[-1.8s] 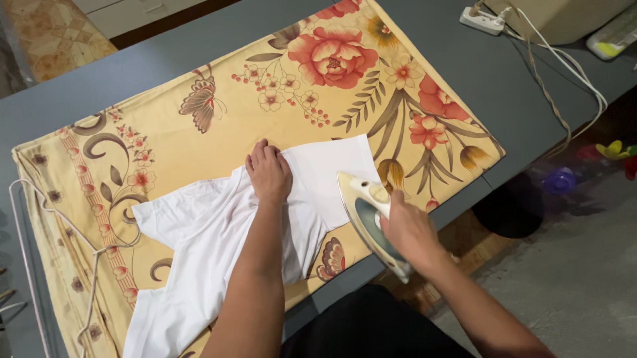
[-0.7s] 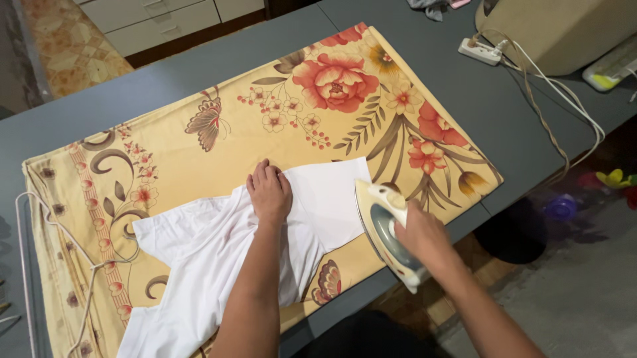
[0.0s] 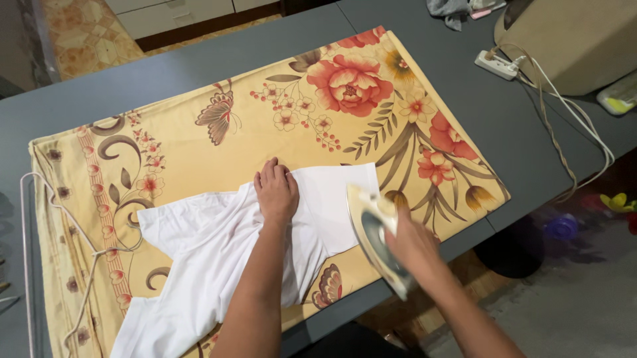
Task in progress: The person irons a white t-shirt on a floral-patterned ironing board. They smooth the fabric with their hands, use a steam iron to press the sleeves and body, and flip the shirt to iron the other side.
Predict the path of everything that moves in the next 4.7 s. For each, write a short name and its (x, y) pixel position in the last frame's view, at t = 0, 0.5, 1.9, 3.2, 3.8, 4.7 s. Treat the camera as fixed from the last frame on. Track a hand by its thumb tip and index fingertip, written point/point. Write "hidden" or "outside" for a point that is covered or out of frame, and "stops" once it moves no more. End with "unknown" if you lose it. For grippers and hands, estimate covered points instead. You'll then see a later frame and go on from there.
white t-shirt: (247, 249) (247, 246) (249, 244) (253, 248) (261, 250) (273, 240)
cream and blue steam iron: (378, 237) (346, 230) (296, 185) (450, 255) (488, 187) (547, 105)
left hand: (289, 175)/(285, 172) (290, 176)/(286, 172) (288, 178)/(287, 171) (329, 202)/(309, 180) (338, 209)/(314, 183) (310, 171)/(300, 174)
right hand: (389, 233)/(405, 214) (376, 229)/(394, 211) (329, 186)/(344, 172) (392, 203)/(406, 188) (416, 173)/(426, 160) (468, 144)/(477, 138)

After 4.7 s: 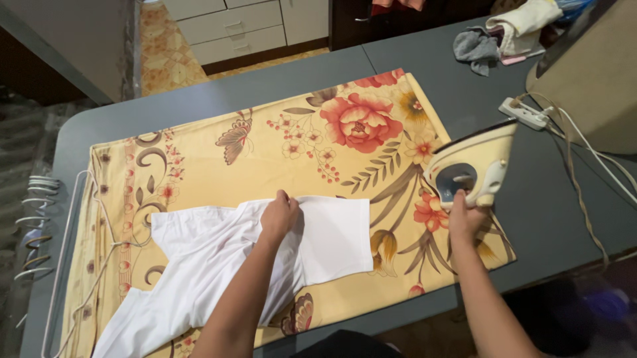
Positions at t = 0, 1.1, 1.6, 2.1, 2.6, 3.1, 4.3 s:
white t-shirt: (247, 259) (191, 301) (184, 179) (274, 223) (273, 224) (280, 222) (291, 217)
cream and blue steam iron: (472, 167) (370, 244) stops
left hand: (292, 198)/(285, 199) outside (76, 231)/(93, 212) (154, 295)/(172, 287) (182, 328)/(178, 332) (191, 235)/(176, 232) (216, 183)/(215, 182)
right hand: (460, 190)/(473, 185) (227, 244)/(239, 216) (277, 108)/(265, 102) (384, 207)/(390, 196) (364, 226)/(351, 203) (377, 248)/(379, 245) (283, 126)/(286, 115)

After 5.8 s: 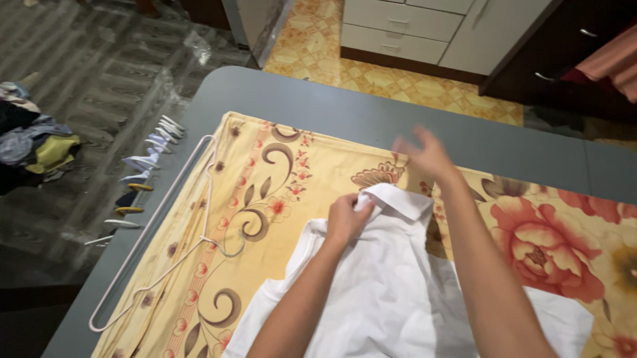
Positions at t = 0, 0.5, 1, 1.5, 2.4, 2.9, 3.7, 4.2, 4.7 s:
white t-shirt: (393, 298) (394, 295) (377, 267) (384, 280) (378, 319) (379, 327) outside (380, 344) outside
left hand: (373, 203)/(364, 201) (363, 197)/(342, 187) (307, 160)/(291, 155) (288, 194)/(272, 187) (234, 312)/(229, 302) outside/(218, 356) outside outside outside
right hand: (397, 145)/(419, 126) (435, 159)/(433, 155) (402, 138)/(410, 135) (482, 313)/(493, 293) outside outside outside outside outside

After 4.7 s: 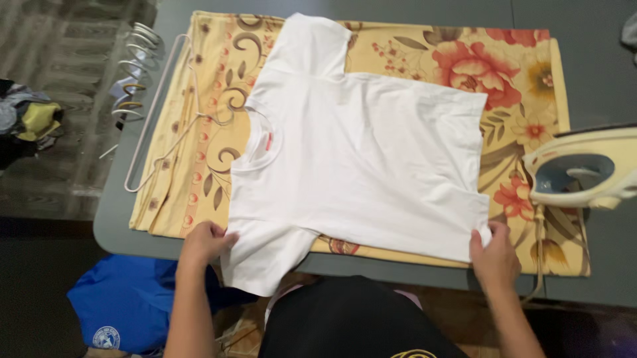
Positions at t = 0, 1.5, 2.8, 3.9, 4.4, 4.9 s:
white t-shirt: (348, 159) (362, 150) (352, 134) (338, 132) (360, 152) (350, 152)
left hand: (235, 235)/(217, 238) (358, 76)/(360, 67) (269, 55)/(263, 55) (238, 155)/(224, 139) (281, 179)/(262, 153) (320, 210)/(300, 178)
right hand: (476, 234)/(492, 227) (472, 94)/(477, 104) (336, 92)/(339, 69) (250, 93)/(249, 70) (311, 161)/(317, 134) (462, 194)/(489, 180)

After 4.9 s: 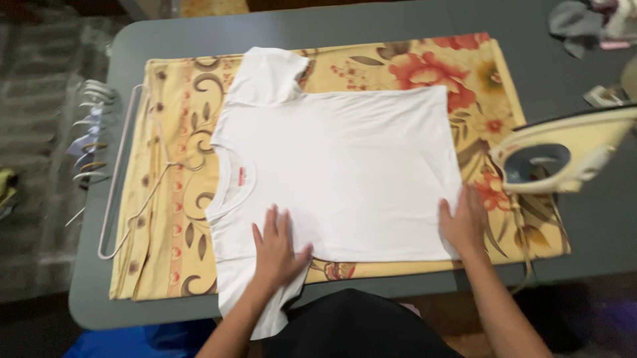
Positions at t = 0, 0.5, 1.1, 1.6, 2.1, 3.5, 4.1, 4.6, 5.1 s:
white t-shirt: (328, 179) (333, 177) (334, 176) (333, 179) (329, 182) (334, 176) (331, 178) (333, 182) (338, 169)
left hand: (309, 245)/(283, 215) (302, 259)/(300, 253) (310, 268)/(312, 260) (325, 253)/(317, 255) (370, 240)/(351, 209) (440, 239)/(424, 197) (474, 241)/(467, 199) (421, 186)/(404, 154) (333, 100)/(335, 80)
right hand: (444, 203)/(465, 185) (471, 221)/(478, 224) (468, 231)/(476, 234) (472, 223)/(480, 229) (445, 183)/(447, 180) (457, 226)/(470, 226) (478, 231)/(492, 224) (439, 116)/(445, 115) (440, 81)/(449, 89)

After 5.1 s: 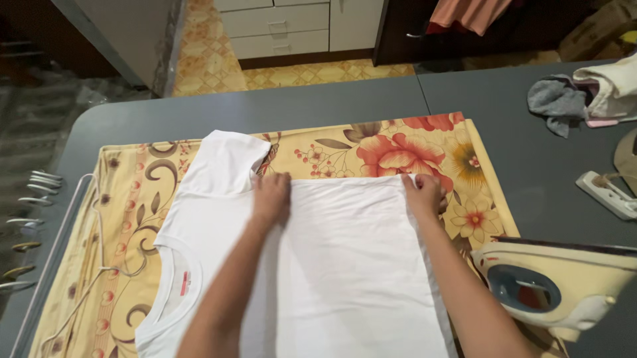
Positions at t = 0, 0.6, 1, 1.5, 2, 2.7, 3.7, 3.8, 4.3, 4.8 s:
white t-shirt: (294, 268) (291, 266) (294, 273) (283, 284) (274, 285) (274, 285) (279, 269) (282, 271) (261, 278) (251, 274)
cream and blue steam iron: (547, 288) (547, 288) (547, 288) (547, 288) (547, 288) (499, 334) outside outside outside outside
left hand: (284, 195)/(286, 173) (277, 189)/(273, 175) (296, 213)/(276, 185) (332, 264)/(315, 237) (404, 317)/(389, 275) outside/(425, 343) outside outside outside outside
right hand: (402, 173)/(414, 181) (408, 169)/(413, 164) (367, 202)/(383, 174) (350, 275)/(363, 242) (418, 335)/(446, 308) (515, 347)/(534, 329) outside/(280, 339) outside/(247, 340) outside/(188, 340) outside

